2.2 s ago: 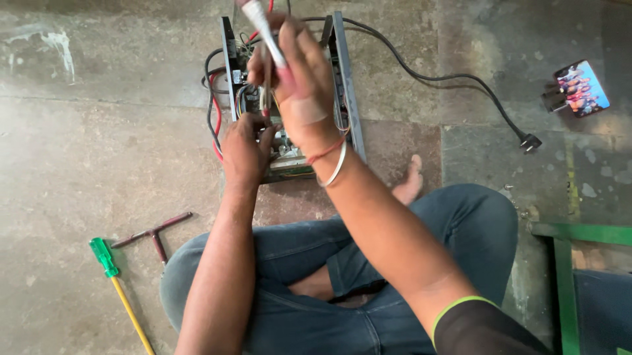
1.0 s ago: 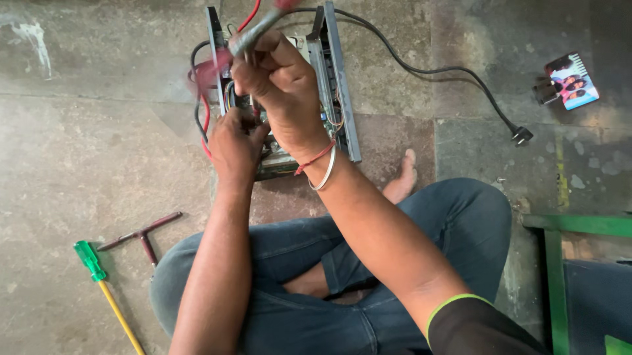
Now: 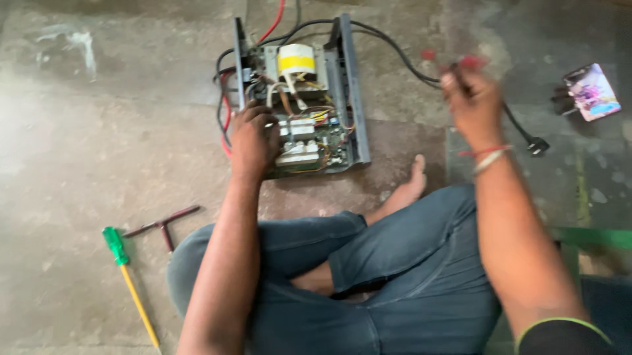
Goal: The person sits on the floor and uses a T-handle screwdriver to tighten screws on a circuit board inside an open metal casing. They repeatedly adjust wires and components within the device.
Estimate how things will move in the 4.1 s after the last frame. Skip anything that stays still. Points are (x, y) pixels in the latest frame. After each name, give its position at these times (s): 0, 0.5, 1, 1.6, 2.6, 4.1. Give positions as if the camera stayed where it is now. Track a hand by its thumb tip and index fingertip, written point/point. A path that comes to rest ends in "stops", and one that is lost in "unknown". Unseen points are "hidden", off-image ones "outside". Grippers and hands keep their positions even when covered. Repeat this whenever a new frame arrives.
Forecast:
red T-handle socket wrench: (457, 77) (411, 129) (404, 135) (400, 142) (402, 141) (406, 136)
right hand: (442, 76)/(441, 83) (398, 129)/(405, 124) (406, 144)/(406, 143) (393, 146)/(397, 142) (394, 144)/(400, 136) (396, 141)/(403, 132)

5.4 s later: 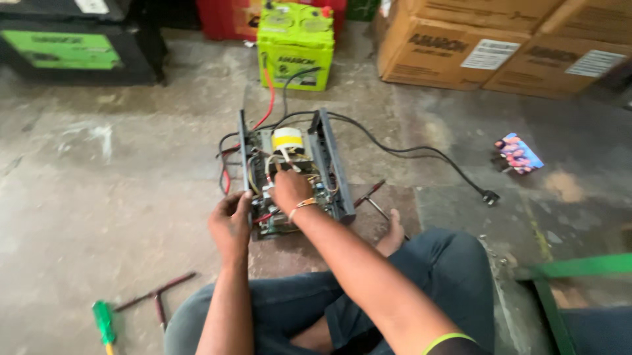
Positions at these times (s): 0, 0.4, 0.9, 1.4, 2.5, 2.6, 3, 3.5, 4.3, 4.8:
left hand: (247, 194)/(245, 195) (245, 192)/(246, 193) (243, 187)/(244, 186) (241, 187)/(242, 186) (236, 190)/(245, 190) (234, 193)/(242, 188) (226, 189)/(238, 188) (223, 187)/(233, 195) (224, 190)/(232, 201) (229, 188)/(236, 200)
right hand: (271, 189)/(280, 186) (278, 176)/(280, 182) (275, 171)/(276, 174) (274, 171)/(275, 175) (238, 192)/(243, 188) (233, 201)/(235, 193) (280, 183)/(288, 178) (269, 178)/(281, 179) (271, 150)/(276, 155) (280, 184)/(288, 180)

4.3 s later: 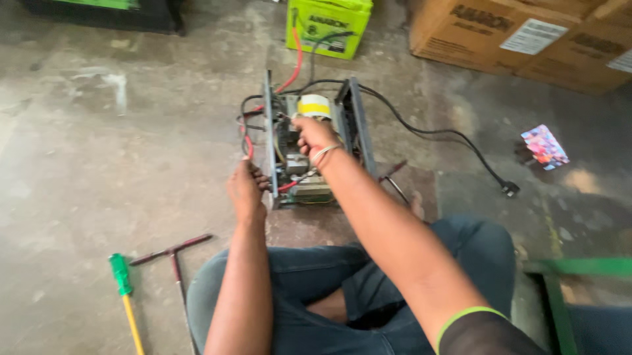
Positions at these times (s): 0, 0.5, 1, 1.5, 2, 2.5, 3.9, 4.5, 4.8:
left hand: (243, 160)/(251, 172) (249, 158)/(256, 171) (245, 159)/(251, 171) (241, 161)/(250, 174) (241, 160)/(251, 174) (242, 159)/(252, 173) (301, 201)/(307, 191) (451, 246)/(446, 244) (455, 255)/(455, 251)
right hand: (292, 122)/(297, 128) (300, 158)/(308, 154) (303, 156)/(305, 157) (306, 152)/(307, 155) (307, 157)/(307, 158) (306, 149)/(307, 151) (470, 213)/(476, 213) (433, 231)/(407, 226) (465, 240)/(454, 244)

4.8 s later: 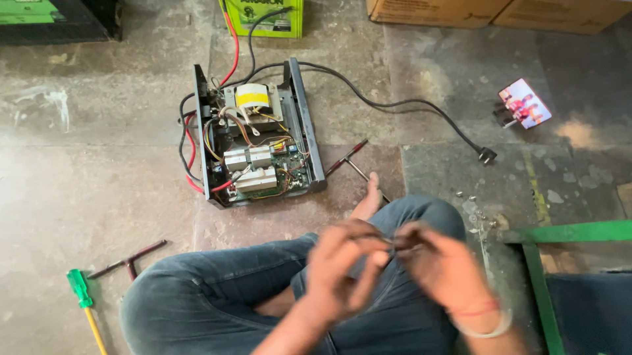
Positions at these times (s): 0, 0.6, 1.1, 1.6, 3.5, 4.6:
open metal inverter casing with circuit board: (258, 135) (258, 135) (243, 136) (246, 134) (256, 144) (257, 132)
left hand: (380, 254)/(378, 249) (194, 176)/(196, 173) (192, 181)/(192, 176) (245, 188)/(238, 172) (237, 174)/(222, 162) (230, 174)/(204, 148)
right hand: (425, 225)/(412, 231) (464, 213)/(462, 211) (449, 206)/(452, 204) (367, 105)/(362, 99) (285, 155)/(302, 135) (310, 148)/(320, 131)

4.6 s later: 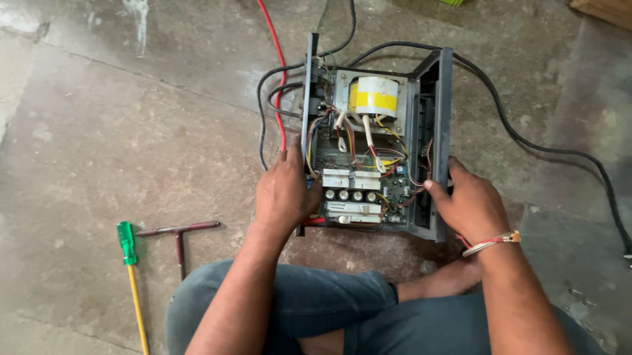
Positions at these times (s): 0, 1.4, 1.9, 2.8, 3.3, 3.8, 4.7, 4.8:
open metal inverter casing with circuit board: (370, 143) (382, 149) (385, 148) (372, 163) (381, 173) (391, 185) (389, 178) (389, 178)
left hand: (316, 183)/(293, 137) (304, 245)/(309, 182) (316, 238)/(325, 183) outside/(402, 344) (448, 349)/(446, 333) (402, 267)/(385, 240) (388, 236)/(381, 215) (385, 232)/(380, 211)
right hand: (428, 183)/(449, 160) (428, 180)/(440, 171) (429, 175)/(445, 181) (425, 177)/(452, 184) unknown

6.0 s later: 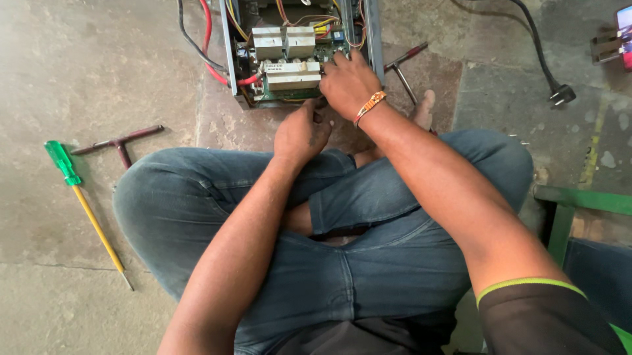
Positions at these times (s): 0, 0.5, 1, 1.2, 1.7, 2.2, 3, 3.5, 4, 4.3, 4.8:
small white connector with thin wire: hidden hidden hidden hidden (316, 136) (331, 143) (329, 114) (326, 104) (327, 105) (329, 105) (351, 138)
left hand: (328, 123)/(322, 103) (331, 121)/(320, 108) (328, 118)/(319, 108) (328, 118)/(320, 108) (309, 147)/(309, 136) (336, 167)/(324, 145) (324, 121)/(321, 114) (321, 112)/(317, 98) (326, 111)/(317, 104) (327, 111)/(320, 105) (350, 146)/(345, 136)
right hand: (331, 85)/(334, 87) (328, 90)/(330, 88) (327, 88)/(330, 87) (328, 88)/(332, 85) (336, 143)/(337, 131) (350, 150)/(354, 140) (347, 117)/(335, 110) (331, 104)/(331, 101) (336, 98)/(331, 98) (339, 93)/(332, 93) (366, 53)/(365, 47)

